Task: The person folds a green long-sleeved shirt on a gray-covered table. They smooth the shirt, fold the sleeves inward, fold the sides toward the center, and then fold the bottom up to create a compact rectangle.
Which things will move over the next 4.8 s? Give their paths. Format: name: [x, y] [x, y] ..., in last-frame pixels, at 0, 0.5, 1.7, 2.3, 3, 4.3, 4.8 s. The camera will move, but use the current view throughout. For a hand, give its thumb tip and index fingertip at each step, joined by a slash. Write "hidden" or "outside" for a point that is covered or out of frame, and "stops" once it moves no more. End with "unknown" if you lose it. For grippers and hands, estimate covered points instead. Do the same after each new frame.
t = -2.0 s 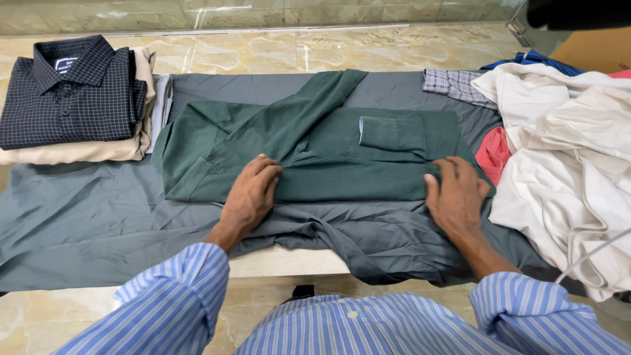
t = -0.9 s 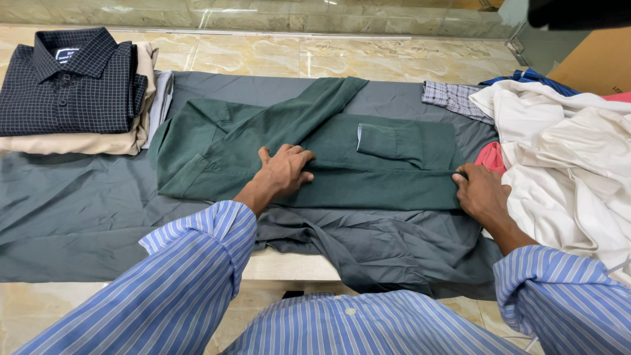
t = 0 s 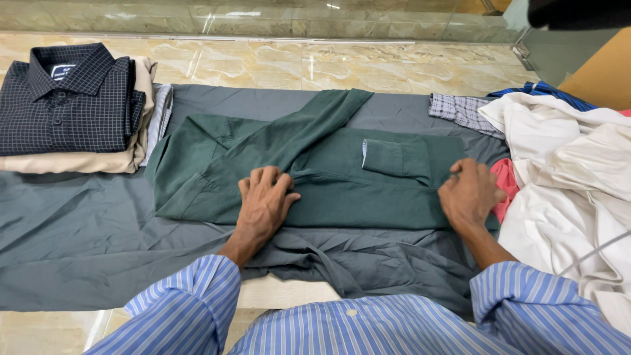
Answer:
green long-sleeved shirt: [319, 174] [317, 166] [313, 163] [304, 163] [309, 173] stops
left hand: [298, 199]/[290, 187] [291, 198]/[291, 185] [295, 202]/[303, 181] [308, 210]/[305, 180] [311, 209]/[301, 178] [304, 211]/[277, 177] [248, 167]/[257, 170]
right hand: [451, 181]/[454, 169] [322, 161]/[323, 165] [318, 105]/[316, 100] [340, 47]/[335, 41] [470, 100]/[424, 87] [506, 209]/[485, 221] [481, 217]/[491, 213]

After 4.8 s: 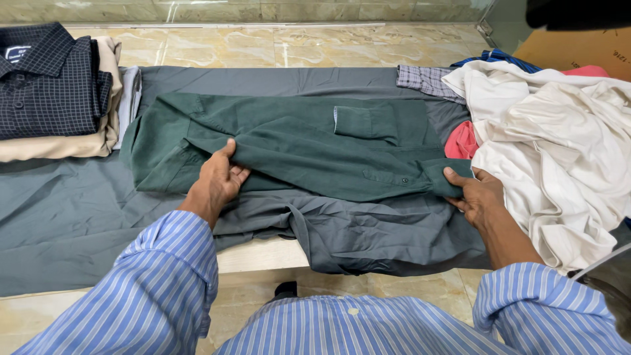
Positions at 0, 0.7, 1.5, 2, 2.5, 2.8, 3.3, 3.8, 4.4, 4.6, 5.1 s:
left hand: [230, 139]/[239, 143] [205, 140]/[218, 146] [179, 147]/[197, 155] [183, 153]/[199, 157] [205, 158]/[206, 158] [219, 171]/[187, 164] [199, 150]/[207, 154] [194, 156]/[200, 158] [204, 162]/[205, 165] [192, 163]/[198, 168] [172, 168]/[186, 174]
right hand: [448, 170]/[457, 167] [454, 161]/[464, 161] [456, 154]/[468, 153] [461, 158]/[477, 157] [452, 153]/[486, 150] [462, 154]/[491, 148] [402, 178]/[408, 155] [423, 177]/[409, 166] [432, 179]/[430, 160] [437, 177]/[442, 158] [441, 173]/[447, 155]

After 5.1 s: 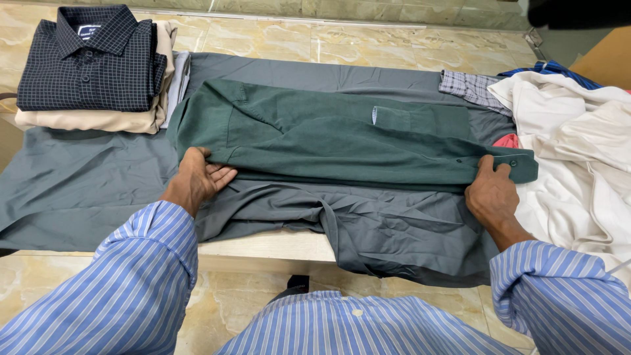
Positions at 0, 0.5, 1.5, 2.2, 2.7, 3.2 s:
left hand: [206, 152]/[217, 159] [219, 156]/[216, 164] [207, 155]/[191, 155] [267, 160]/[249, 136] [245, 153]/[234, 146] [239, 144]/[231, 146]
right hand: [473, 184]/[482, 166] [485, 178]/[491, 159] [479, 176]/[477, 168] [387, 150]/[391, 142] [319, 114]/[312, 108] [316, 111]/[325, 115]

